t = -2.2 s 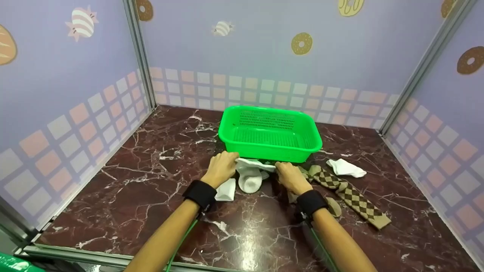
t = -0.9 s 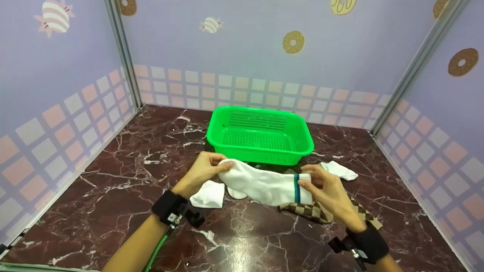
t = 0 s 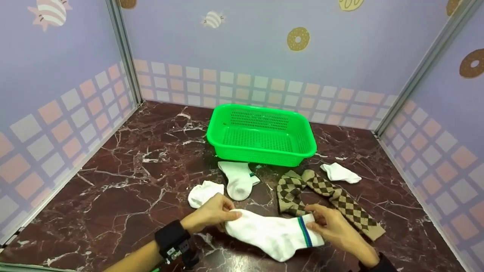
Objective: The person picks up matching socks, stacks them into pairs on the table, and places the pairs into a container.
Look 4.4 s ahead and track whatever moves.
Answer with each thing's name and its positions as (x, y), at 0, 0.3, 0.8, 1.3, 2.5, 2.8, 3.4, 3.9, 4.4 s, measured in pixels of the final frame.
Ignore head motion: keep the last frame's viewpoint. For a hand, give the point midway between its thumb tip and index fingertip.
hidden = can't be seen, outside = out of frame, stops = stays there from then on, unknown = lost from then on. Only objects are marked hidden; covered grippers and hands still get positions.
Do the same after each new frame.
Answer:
white sock with blue-green stripe: (238, 179) (238, 179) (238, 179) (238, 179) (235, 168) (237, 168) (247, 174) (242, 169) (245, 167)
left hand: (236, 215) (233, 219) (233, 218) (232, 216) (246, 184) (244, 180) (238, 170) (227, 153) (223, 145)
right hand: (302, 215) (298, 220) (297, 223) (296, 223) (261, 169) (256, 172) (250, 178) (251, 179) (264, 178)

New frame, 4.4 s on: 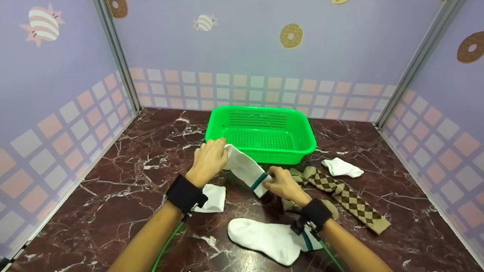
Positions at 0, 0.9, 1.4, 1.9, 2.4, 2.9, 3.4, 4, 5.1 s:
white sock with blue-green stripe: (244, 168) (269, 188) (274, 207) (277, 214) (275, 227) (274, 233) (276, 235) (277, 236) (272, 236)
left hand: (221, 147) (236, 174) (242, 192) (239, 195) (234, 206) (233, 210) (235, 213) (232, 208) (250, 220)
right hand: (264, 178) (305, 181) (317, 191) (323, 197) (320, 207) (314, 222) (314, 226) (310, 217) (278, 243)

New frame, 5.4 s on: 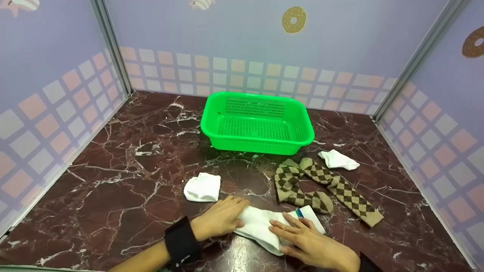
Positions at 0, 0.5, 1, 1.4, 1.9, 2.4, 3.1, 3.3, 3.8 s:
white sock with blue-green stripe: (266, 227) (266, 227) (272, 229) (272, 232) (275, 235) (274, 228) (274, 176) (277, 156) (275, 110)
left hand: (244, 212) (244, 208) (243, 216) (242, 217) (242, 218) (239, 207) (237, 156) (240, 138) (239, 94)
right hand: (272, 234) (284, 214) (286, 219) (290, 222) (299, 228) (302, 225) (311, 173) (311, 152) (307, 104)

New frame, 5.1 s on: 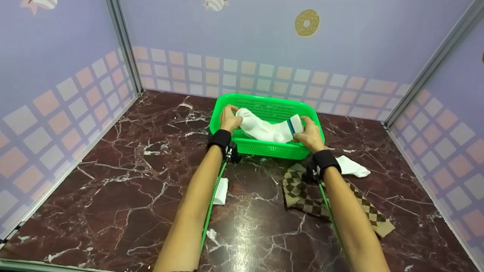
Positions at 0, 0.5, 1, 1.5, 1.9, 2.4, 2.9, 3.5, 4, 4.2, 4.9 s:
plain white ankle sock: (221, 191) (221, 191) (221, 191) (221, 191) (221, 191) (212, 193) (207, 197) (219, 175) (243, 167) (249, 177) (260, 207)
left hand: (235, 111) (238, 116) (237, 116) (234, 113) (209, 117) (196, 176) (197, 182) (201, 163) (214, 158) (219, 166) (233, 194)
right hand: (294, 123) (292, 127) (291, 131) (277, 129) (242, 139) (204, 181) (204, 187) (230, 155) (264, 154) (275, 165) (290, 203)

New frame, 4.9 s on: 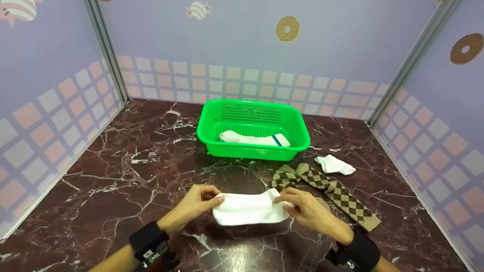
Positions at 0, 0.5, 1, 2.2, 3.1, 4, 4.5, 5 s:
plain white ankle sock: (249, 209) (257, 225) (258, 233) stops
plain white ankle sock: (335, 165) (335, 165) (335, 165) (322, 162) (330, 163) (285, 172) (268, 188) (266, 195)
left hand: (222, 198) (227, 213) (226, 219) (225, 218) (238, 194) (253, 189) (256, 191) (233, 179)
right hand: (279, 203) (282, 222) (282, 226) (320, 157) (331, 156) (297, 156) (288, 176) (298, 194)

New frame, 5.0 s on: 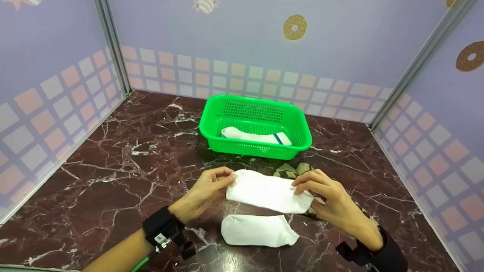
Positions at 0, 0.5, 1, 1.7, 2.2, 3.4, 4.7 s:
plain white ankle sock: (268, 192) (266, 203) (261, 220) (257, 229) (258, 230) (257, 235) (255, 181)
left hand: (235, 175) (233, 183) (232, 203) (227, 217) (228, 214) (232, 229) (231, 168)
right hand: (299, 192) (302, 204) (293, 222) (286, 231) (284, 215) (279, 229) (277, 175)

